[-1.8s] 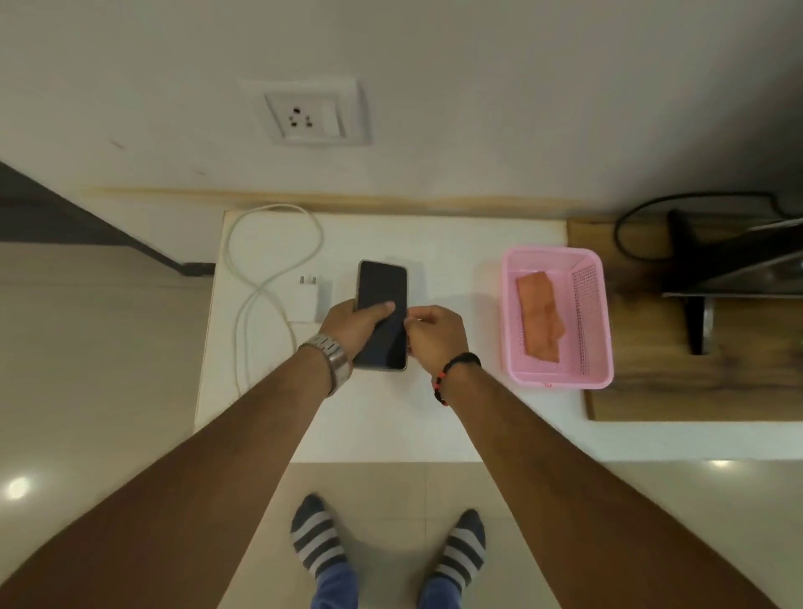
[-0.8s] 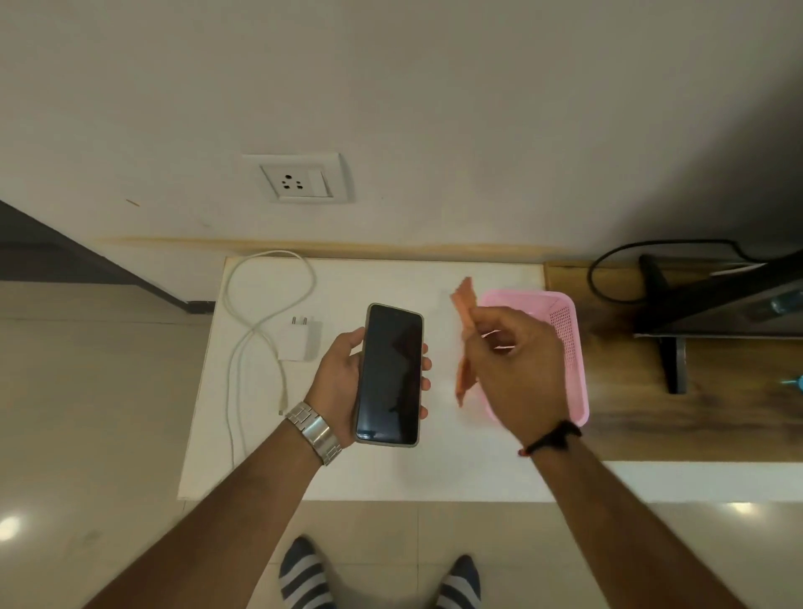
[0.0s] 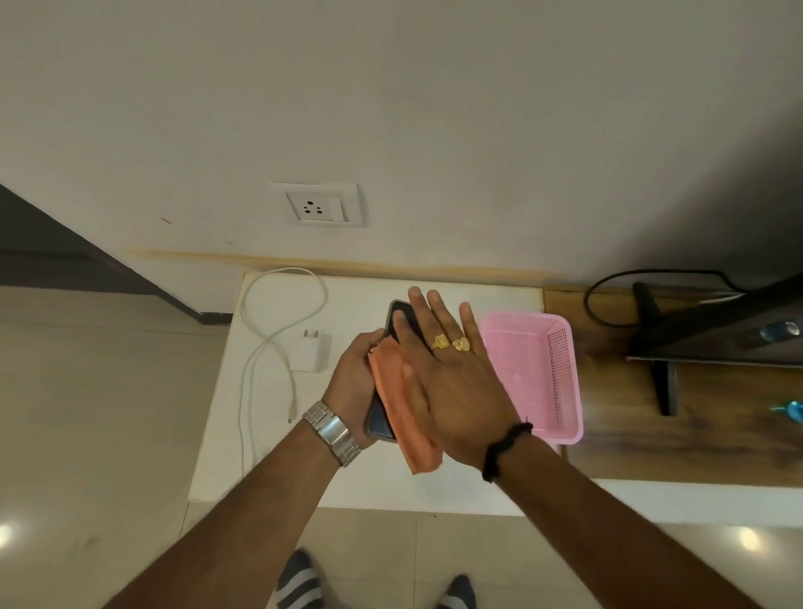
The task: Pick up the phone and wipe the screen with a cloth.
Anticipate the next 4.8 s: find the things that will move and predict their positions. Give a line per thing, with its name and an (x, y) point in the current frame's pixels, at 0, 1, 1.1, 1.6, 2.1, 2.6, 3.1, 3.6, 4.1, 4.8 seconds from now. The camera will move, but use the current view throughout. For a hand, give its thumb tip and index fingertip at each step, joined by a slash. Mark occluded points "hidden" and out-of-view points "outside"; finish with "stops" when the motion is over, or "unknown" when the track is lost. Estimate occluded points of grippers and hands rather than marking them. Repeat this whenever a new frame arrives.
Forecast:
black smartphone: (394, 370) (407, 389) (404, 386) (393, 373) (394, 384) (394, 364) (394, 354) (410, 347) (397, 354) (410, 373)
orange cloth: (401, 404) (424, 303) (413, 311) (374, 360) (423, 322) (428, 330) (416, 389) (396, 384) (419, 402) (408, 338)
left hand: (383, 331)/(422, 345) (388, 348)/(427, 365) (389, 346)/(422, 364) (379, 340)/(410, 353) (382, 337)/(424, 351) (381, 324)/(424, 331) (376, 319)/(422, 327) (389, 310)/(432, 321) (377, 316)/(425, 329) (402, 330)/(440, 341)
right hand: (405, 365)/(402, 310) (429, 336)/(416, 311) (408, 345)/(396, 324) (372, 387)/(356, 376) (444, 357)/(420, 331) (472, 360)/(425, 343) (448, 427)/(415, 404) (427, 417)/(389, 392) (457, 436)/(422, 409) (418, 358)/(396, 354)

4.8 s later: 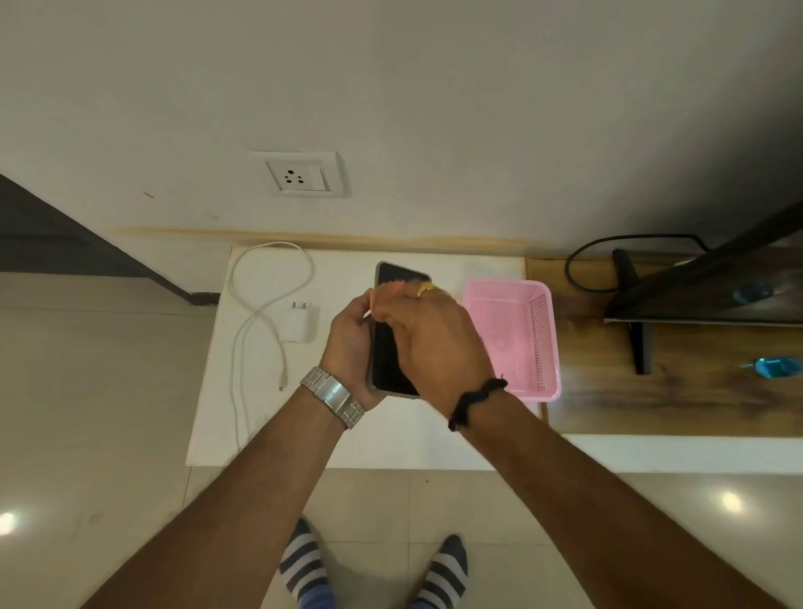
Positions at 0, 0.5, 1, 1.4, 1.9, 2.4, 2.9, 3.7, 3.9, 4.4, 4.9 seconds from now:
black smartphone: (391, 333) (389, 340) (405, 353) (406, 349) (397, 336) (400, 341) (404, 340) (410, 343) (403, 330) (402, 342) (402, 339)
orange cloth: (386, 295) (379, 320) (403, 270) (414, 268) (390, 314) (410, 309) (434, 302) (420, 271) (382, 357) (420, 331) (412, 315)
left hand: (383, 292)/(421, 302) (372, 302)/(411, 314) (385, 308)/(423, 327) (386, 305)/(427, 323) (374, 296)/(412, 306) (382, 298)/(419, 307) (387, 300)/(429, 310) (394, 304)/(426, 318) (389, 302)/(428, 311) (381, 302)/(421, 306) (385, 300)/(417, 316)
right hand: (397, 315)/(377, 312) (387, 341)/(368, 341) (415, 287)/(399, 283) (424, 286)/(405, 279) (402, 350)/(382, 329) (418, 337)/(402, 323) (447, 323)/(424, 311) (434, 304)/(417, 290) (402, 376)/(377, 387) (420, 301)/(408, 292) (429, 318)/(424, 291)

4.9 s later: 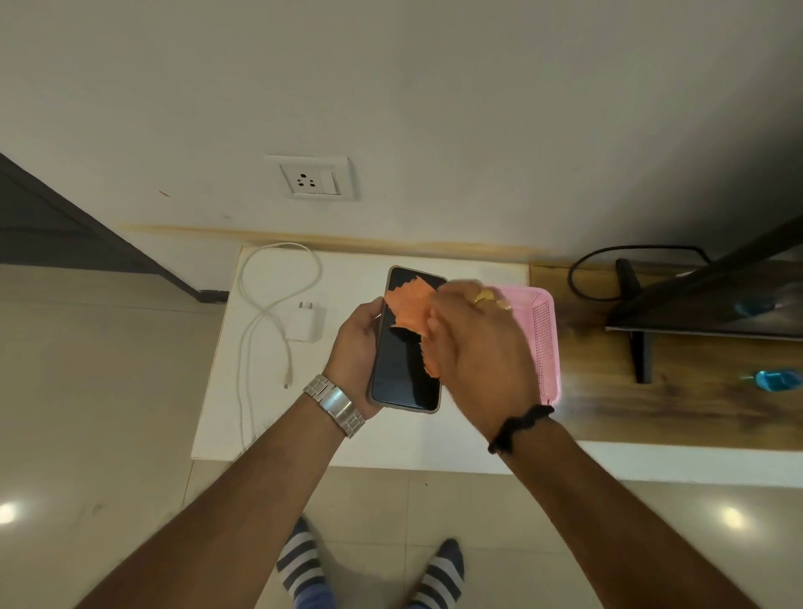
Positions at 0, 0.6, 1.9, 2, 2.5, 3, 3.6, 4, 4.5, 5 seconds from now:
black smartphone: (408, 340) (402, 363) (394, 326) (388, 327) (405, 331) (405, 348) (395, 335) (398, 332) (384, 323) (378, 335)
orange cloth: (418, 318) (443, 298) (377, 365) (361, 386) (375, 359) (426, 275) (357, 404) (383, 311) (347, 403) (437, 373)
left hand: (392, 302)/(423, 318) (396, 318)/(429, 321) (372, 294)/(422, 306) (366, 294)/(417, 302) (386, 299)/(433, 316) (398, 305)/(442, 318) (379, 303)/(423, 314) (385, 297)/(417, 305) (365, 291)/(408, 301) (373, 320)/(375, 330)
right hand: (435, 321)/(430, 295) (386, 324)/(397, 272) (381, 425)/(370, 383) (389, 409)/(362, 384) (428, 398)/(375, 371) (456, 295)/(422, 264) (398, 413)/(367, 387) (403, 352)/(382, 329) (377, 413)/(352, 396) (446, 366)/(439, 342)

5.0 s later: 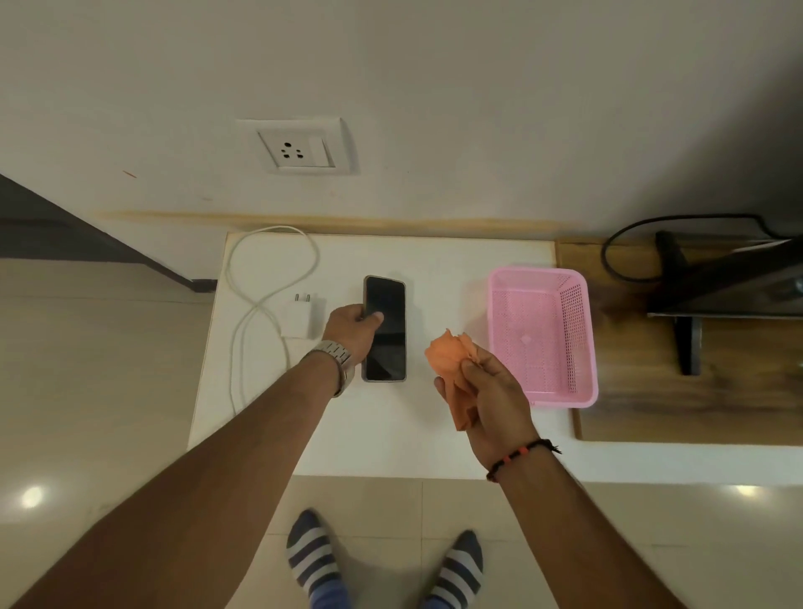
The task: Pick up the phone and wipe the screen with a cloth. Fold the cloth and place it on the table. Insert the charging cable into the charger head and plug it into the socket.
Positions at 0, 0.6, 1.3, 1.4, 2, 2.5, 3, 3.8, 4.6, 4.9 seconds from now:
orange cloth: (453, 373) (447, 383) (432, 369) (436, 368) (440, 356) (449, 336) (435, 332) stops
white charger head: (297, 318) (297, 318) (297, 318) (297, 318) (297, 318) (297, 318) (296, 316) (293, 313) (222, 296) (222, 322)
white charging cable: (256, 304) (256, 304) (256, 304) (256, 304) (256, 304) (256, 304) (256, 304) (256, 304) (256, 372) (301, 354)
left hand: (378, 312)/(380, 324) (374, 317)/(360, 331) (427, 341)/(427, 332) (425, 338)/(428, 329) (443, 318)/(435, 316) (434, 344)/(452, 340) (338, 276)/(350, 274) (295, 302)/(288, 317) (214, 275)/(235, 285) (215, 297)/(235, 308)
right hand: (464, 367)/(455, 339) (454, 376)/(448, 352) (442, 377)/(451, 373) (456, 387)/(453, 383) (446, 383)/(446, 381) (442, 360)/(434, 354) (388, 337)/(380, 330) (314, 306)/(316, 311) (225, 457)/(231, 473) (258, 332)/(257, 337)

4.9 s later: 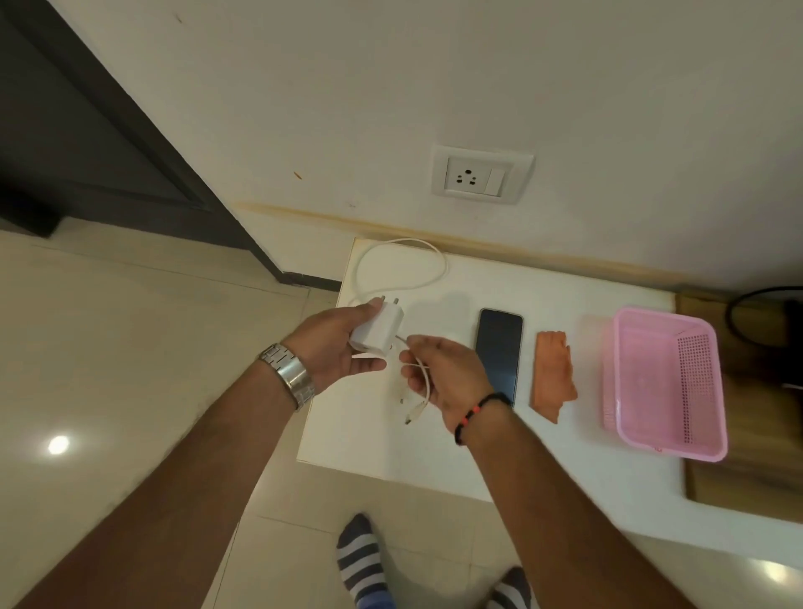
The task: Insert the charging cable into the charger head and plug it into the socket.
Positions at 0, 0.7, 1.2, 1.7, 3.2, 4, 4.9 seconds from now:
white charger head: (378, 328) (395, 296) (399, 254) (441, 252) (437, 253) (450, 264) (459, 209)
white charging cable: (420, 365) (424, 302) (425, 361) (408, 346) (423, 362) (413, 352) (416, 336)
left hand: (382, 305)/(387, 315) (395, 274)/(406, 289) (393, 235)/(395, 250) (434, 227)/(437, 247) (438, 238)/(433, 250) (441, 265)/(436, 272) (446, 229)/(441, 221)
right hand: (409, 342)/(405, 346) (496, 304)/(457, 302) (481, 281)/(463, 280) (453, 289)/(445, 293) (459, 289)/(431, 300) (463, 280)/(458, 271) (467, 228)/(473, 222)

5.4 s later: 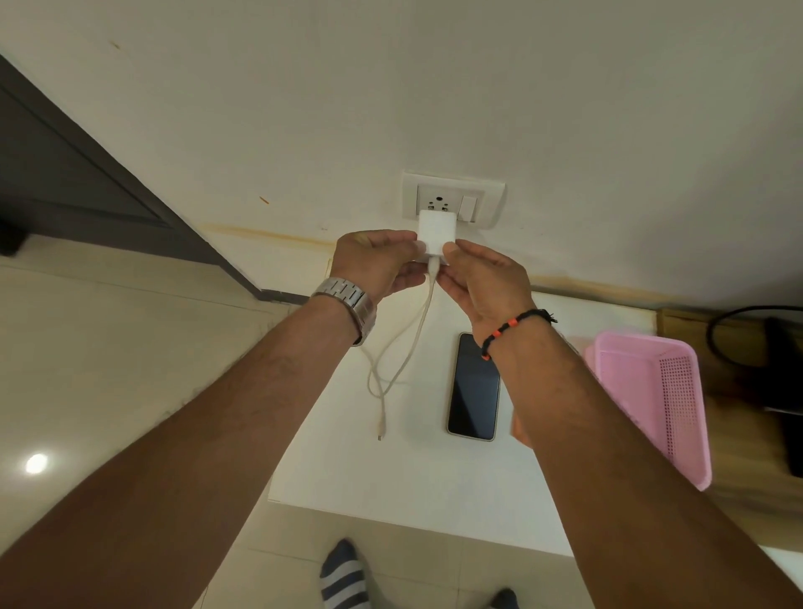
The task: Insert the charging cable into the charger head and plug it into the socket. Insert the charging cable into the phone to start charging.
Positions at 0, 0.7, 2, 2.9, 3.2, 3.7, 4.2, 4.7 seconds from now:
black smartphone: (474, 387) (474, 387) (474, 387) (497, 401) (497, 384) (504, 371) (506, 363) (507, 360)
white charging cable: (390, 365) (386, 365) (381, 395) (390, 438) (409, 554) (404, 577) (381, 576) (373, 571)
left hand: (420, 251)/(416, 245) (391, 229)/(398, 246) (370, 392)/(378, 389) (471, 384)/(456, 405) (463, 366)/(458, 379) (470, 351)/(463, 364) (469, 339)/(465, 358) (471, 338)/(466, 355)
right hand: (444, 252)/(452, 247) (463, 238)/(445, 257) (463, 450)/(468, 439) (506, 411)/(497, 428) (509, 426)/(496, 433) (492, 406)/(487, 401) (492, 408)/(486, 415) (487, 408)/(481, 413)

